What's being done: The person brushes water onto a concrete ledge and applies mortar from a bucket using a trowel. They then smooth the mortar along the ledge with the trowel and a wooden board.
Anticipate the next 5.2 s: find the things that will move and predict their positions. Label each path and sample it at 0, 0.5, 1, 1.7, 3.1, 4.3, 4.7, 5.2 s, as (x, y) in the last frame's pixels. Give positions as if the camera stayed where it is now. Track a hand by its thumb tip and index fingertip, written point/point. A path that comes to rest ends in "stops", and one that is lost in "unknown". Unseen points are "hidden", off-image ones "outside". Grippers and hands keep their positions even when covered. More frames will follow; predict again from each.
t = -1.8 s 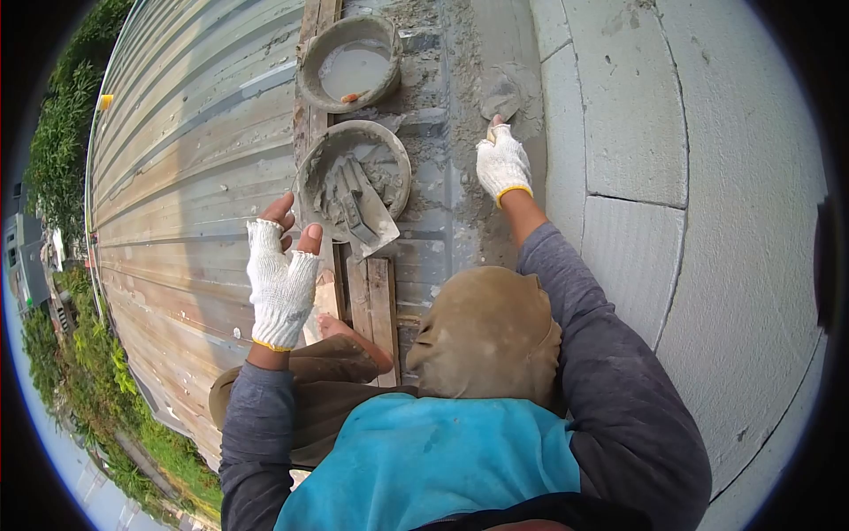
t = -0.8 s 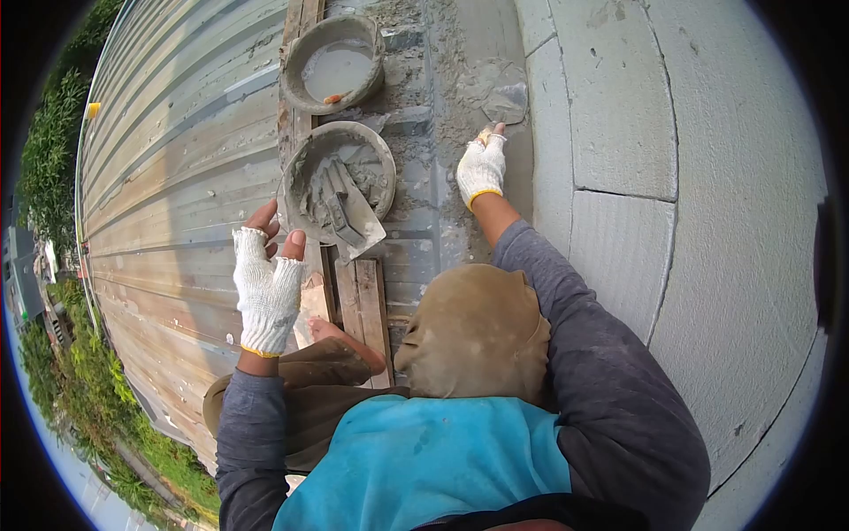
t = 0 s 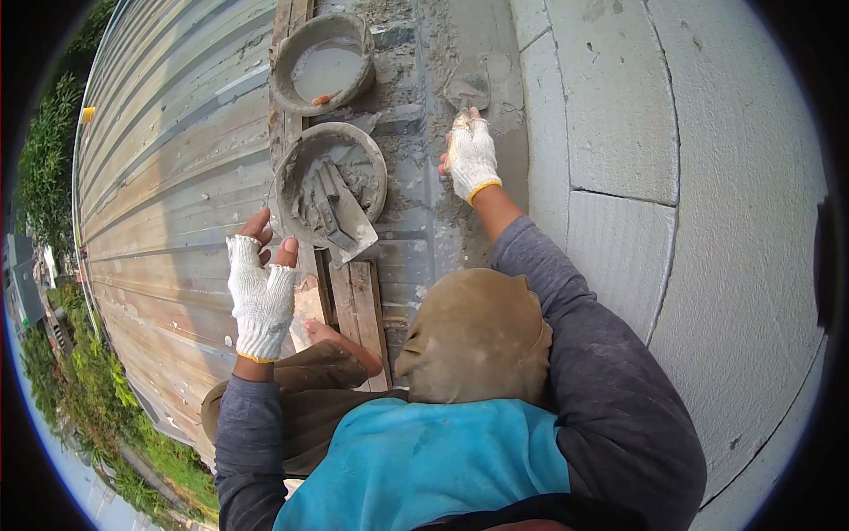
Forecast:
wooden-handled trowel: (466, 109) (474, 110) (495, 121) (463, 109) (487, 135) (505, 154) (490, 106) (483, 95)
right hand: (460, 122)/(475, 106) (462, 126)/(474, 113) (478, 141)/(497, 123) (453, 131)/(464, 114) (470, 164)/(489, 133) (481, 185)/(501, 155) (483, 126)/(497, 106) (461, 113)/(485, 93)

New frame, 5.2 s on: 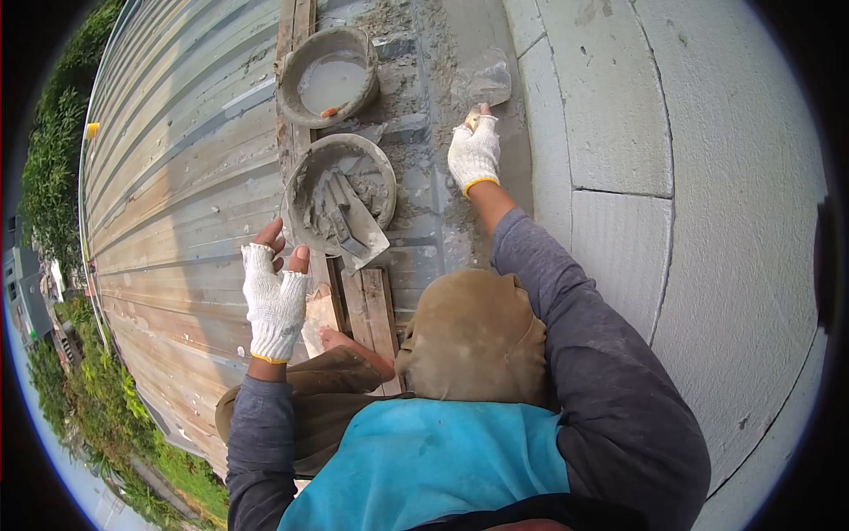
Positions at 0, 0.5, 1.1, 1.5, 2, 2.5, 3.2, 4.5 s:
wooden-handled trowel: (484, 102) (494, 159) (487, 117) (489, 151) (478, 140) (492, 126) (344, 28) (347, 84)
left hand: (302, 247)/(276, 217) (299, 251)/(275, 222) (305, 246)/(279, 216) (305, 244)/(280, 214) (303, 248)/(277, 217) (305, 246)/(278, 215) (170, 228)/(145, 196) (266, 233)/(237, 206)
right hand: (464, 121)/(486, 101) (468, 192)/(490, 174) (466, 141)/(493, 117) (461, 170)/(487, 158) (459, 164)/(476, 152) (464, 144)/(483, 132) (346, 52)/(361, 34) (345, 94)/(348, 83)

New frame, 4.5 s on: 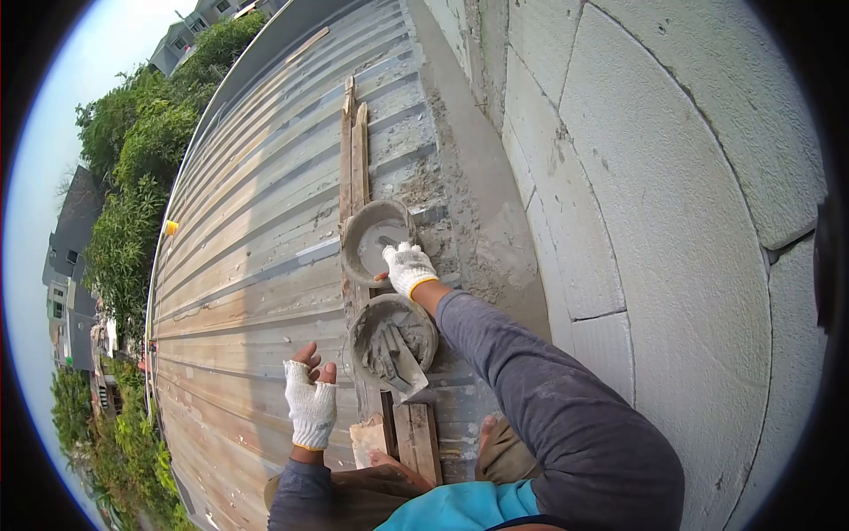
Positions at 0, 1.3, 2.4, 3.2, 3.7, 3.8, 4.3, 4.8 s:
wooden-handled trowel: (391, 255) (377, 322) (403, 333) stops
left hand: (329, 363)/(309, 342) (299, 359)/(280, 342) (280, 350)/(266, 332) (339, 491)/(318, 473) outside outside unknown
right hand: (390, 263)/(392, 254) (375, 332)/(374, 325) (368, 320)/(366, 306) (339, 193)/(387, 185) unknown

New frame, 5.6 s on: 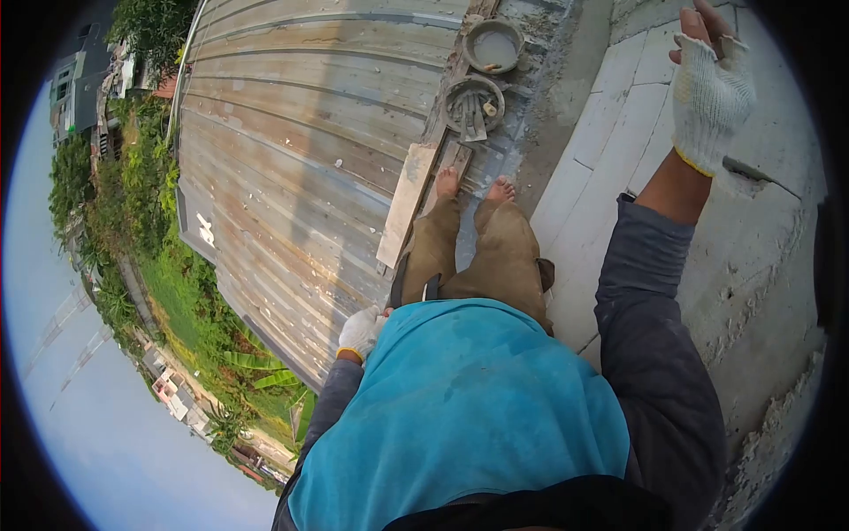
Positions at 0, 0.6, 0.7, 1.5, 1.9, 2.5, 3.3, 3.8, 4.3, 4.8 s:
left hand: (388, 311)/(377, 318) (423, 225)/(410, 222) (436, 213)/(424, 199) (474, 135)/(464, 126) (482, 118)/(470, 109) (430, 86)/(418, 75) (443, 138)/(423, 117) (442, 139)/(423, 117) (439, 141)/(420, 119) (436, 149)/(417, 127)
right hand: (687, 18)/(701, 10) (531, 178)/(539, 168) (529, 178)/(538, 163) (529, 162)/(542, 150) stops

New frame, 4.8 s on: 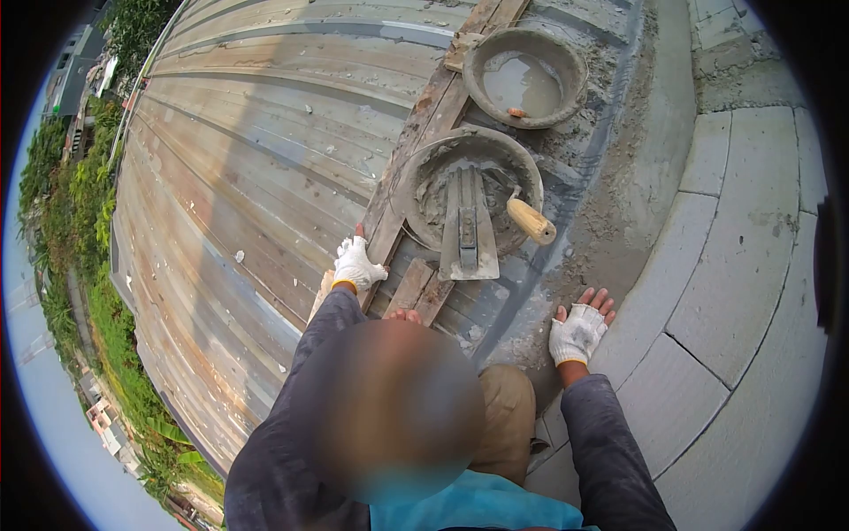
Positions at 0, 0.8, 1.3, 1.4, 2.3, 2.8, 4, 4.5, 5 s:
long weathered wooden plank: (435, 106) (420, 126) (405, 145) (405, 150) (410, 154) (412, 140) (410, 144) (398, 160) (397, 162)
left hand: (385, 269)/(355, 222) (368, 305)/(337, 258) (356, 335)/(326, 289) (355, 342)/(325, 296) (351, 349)/(327, 308) (385, 280)/(349, 238) (373, 303)/(347, 251) (359, 320)/(334, 273) (357, 323)/(332, 275)

